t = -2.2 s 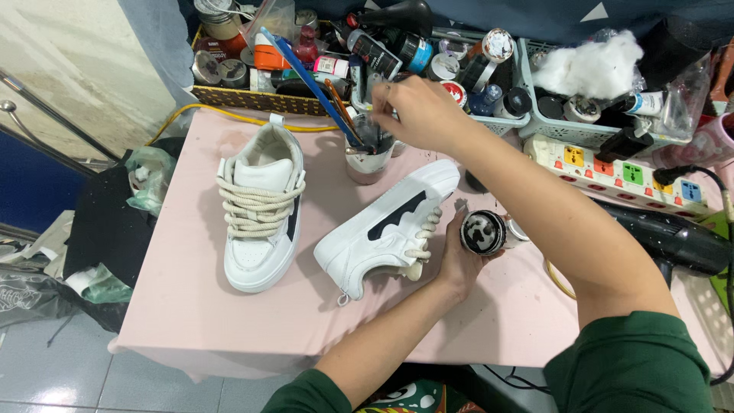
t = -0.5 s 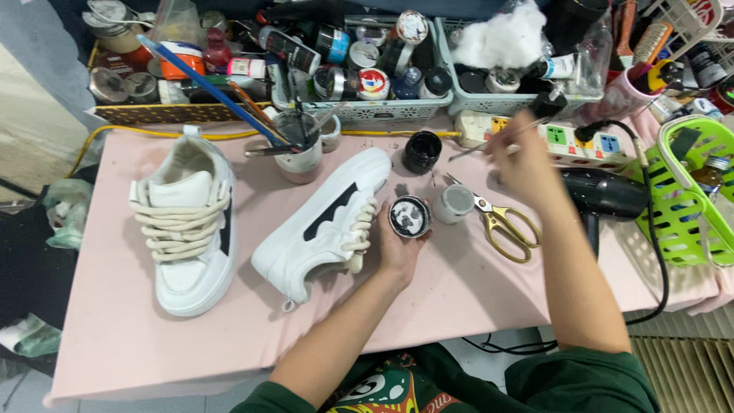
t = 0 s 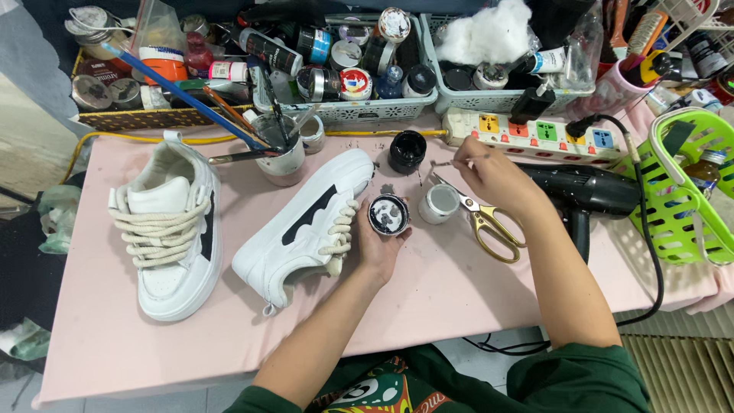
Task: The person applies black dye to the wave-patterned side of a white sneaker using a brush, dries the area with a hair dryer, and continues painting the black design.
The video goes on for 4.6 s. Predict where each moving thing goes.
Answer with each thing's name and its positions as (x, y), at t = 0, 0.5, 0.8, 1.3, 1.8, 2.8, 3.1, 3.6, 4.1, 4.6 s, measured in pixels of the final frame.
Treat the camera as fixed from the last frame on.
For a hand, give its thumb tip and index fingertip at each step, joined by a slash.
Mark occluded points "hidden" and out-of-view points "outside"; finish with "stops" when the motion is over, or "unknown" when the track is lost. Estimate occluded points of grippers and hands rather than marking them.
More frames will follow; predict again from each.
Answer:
black jar lid with paint: (388, 215) (385, 212) (384, 212) (384, 211) (385, 212) (403, 213) (407, 221) (399, 241) stops
clear-handled paintbrush: (470, 162) (476, 149) (476, 150) (468, 162) (497, 158) (522, 215) (532, 234) (523, 269) (505, 274) (502, 276)
left hand: (364, 203)/(393, 197) (361, 200)/(392, 196) (361, 200)/(392, 196) (360, 199)/(393, 195) (362, 200)/(393, 194) (413, 228)/(388, 196) (419, 246)/(394, 202) (456, 296)/(444, 246) (453, 288)/(450, 283) (451, 286)/(441, 263)
right hand: (460, 163)/(463, 157) (473, 148)/(481, 149) (468, 143)/(480, 143) (463, 163)/(468, 155) (497, 139)/(503, 147) (547, 207)/(540, 218) (557, 224)/(548, 236) (556, 256)/(543, 265) (531, 264)/(520, 265) (531, 268)/(522, 276)

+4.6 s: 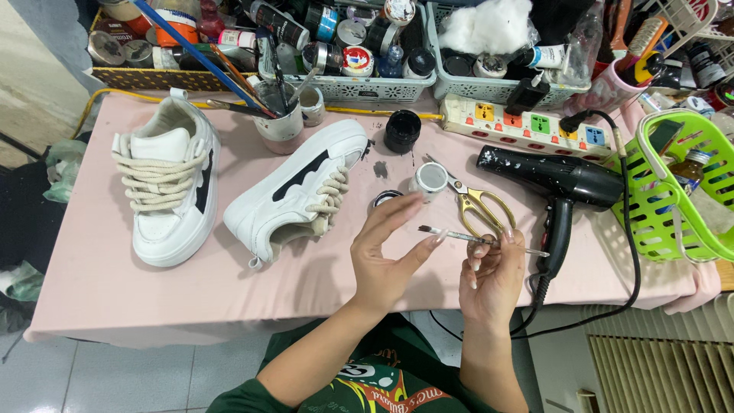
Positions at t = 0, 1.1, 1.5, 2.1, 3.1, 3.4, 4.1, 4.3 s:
black jar lid with paint: (388, 201) (388, 201) (388, 201) (388, 201) (388, 201) (388, 201) (410, 212) (409, 214)
clear-handled paintbrush: (484, 241) (477, 239) (502, 236) (542, 231) (512, 230) (499, 230) (531, 257) (529, 255)
left hand: (433, 237)/(424, 213) (433, 237)/(427, 213) (381, 216)/(410, 200) (434, 281)/(427, 241) (398, 251)/(391, 241) (403, 243)/(367, 194) (414, 244)/(386, 177) (413, 247)/(385, 180)
right hand: (511, 234)/(502, 241) (501, 232)/(490, 232) (524, 233)/(515, 239) (568, 232)/(551, 236) (511, 225)/(507, 223) (501, 231)/(501, 226) (528, 251)/(538, 256) (530, 250)/(538, 257)

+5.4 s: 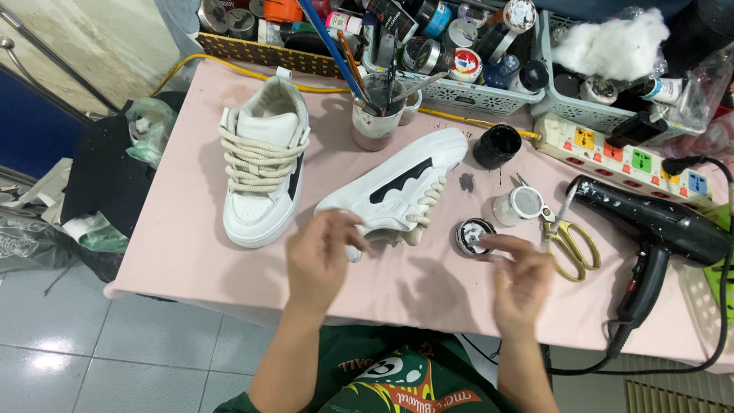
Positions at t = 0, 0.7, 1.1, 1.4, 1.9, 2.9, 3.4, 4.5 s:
white sneaker with black wave pattern: (392, 193) (400, 199) (451, 241) (446, 236) (420, 213) (467, 248) (454, 246) (443, 248)
clear-handled paintbrush: (553, 229) (486, 199) (537, 210) (546, 194) (549, 243) hidden hidden (407, 145)
left hand: (347, 223)/(358, 223) (305, 191)/(328, 190) (366, 197)/(404, 189) (374, 206)/(409, 181) (354, 227)/(362, 185) (416, 185)/(443, 210) (421, 199)/(414, 221) (406, 193)/(389, 216)
right hand: (496, 259)/(516, 259) (438, 227)/(452, 234) (510, 249)/(524, 247) (502, 241)/(534, 233) (549, 263)/(544, 260) (564, 133)/(560, 153) (530, 118)/(534, 108) (415, 71)/(393, 68)

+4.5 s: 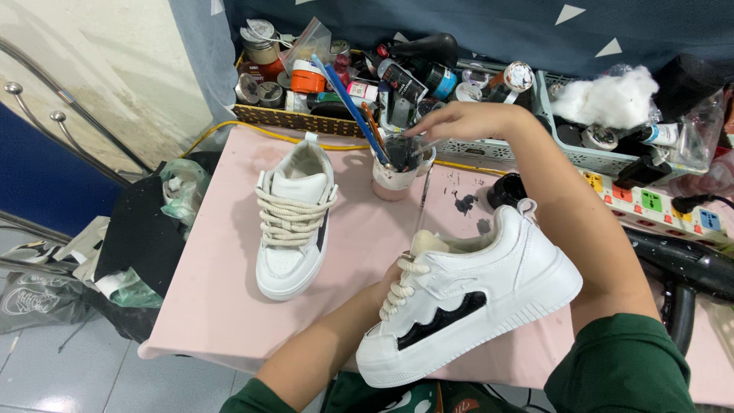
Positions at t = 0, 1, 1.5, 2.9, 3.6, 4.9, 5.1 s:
white sneaker with black wave pattern: (464, 298) (452, 254) (438, 253) (442, 250) (440, 251) (454, 258) (454, 259)
black fine-tipped paintbrush: (409, 147) (616, 274) (614, 279) (553, 293) (577, 282) (563, 317) (564, 316)
left hand: (425, 245)/(410, 267) (412, 227)/(400, 259) (399, 228)/(402, 254) (403, 233)/(407, 256) (397, 232)/(404, 257) (407, 239)/(435, 243) (408, 240)/(433, 240)
right hand: (429, 138)/(408, 135) (640, 268)/(618, 268) (617, 272)/(601, 277) (524, 283)/(528, 289) (572, 273)/(573, 281) (532, 305)/(546, 296) (532, 304)/(545, 297)

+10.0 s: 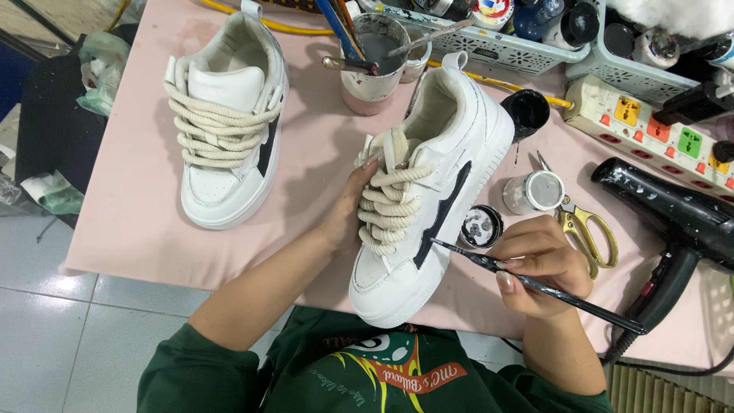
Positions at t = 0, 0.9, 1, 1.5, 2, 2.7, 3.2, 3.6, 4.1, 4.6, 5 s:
black fine-tipped paintbrush: (538, 285) (539, 289) (539, 288) (539, 288) (540, 289) (544, 293) (603, 246) (552, 303) (525, 312) stops
left hand: (369, 161)/(409, 173) (369, 163)/(411, 176) (369, 163)/(410, 176) (369, 162)/(413, 171) (369, 162)/(411, 176) (367, 162)/(406, 175) (371, 163)/(409, 177) (374, 164)/(415, 181) (377, 166)/(413, 191) (378, 167)/(408, 192) (375, 168)/(417, 187)
right hand: (499, 267)/(520, 262) (497, 271)/(518, 265) (497, 271)/(519, 264) (498, 272)/(517, 266) (498, 274)/(516, 266) (510, 278)/(528, 269) (615, 244)/(599, 240) (513, 287)/(534, 279) (478, 285)/(503, 279) stops

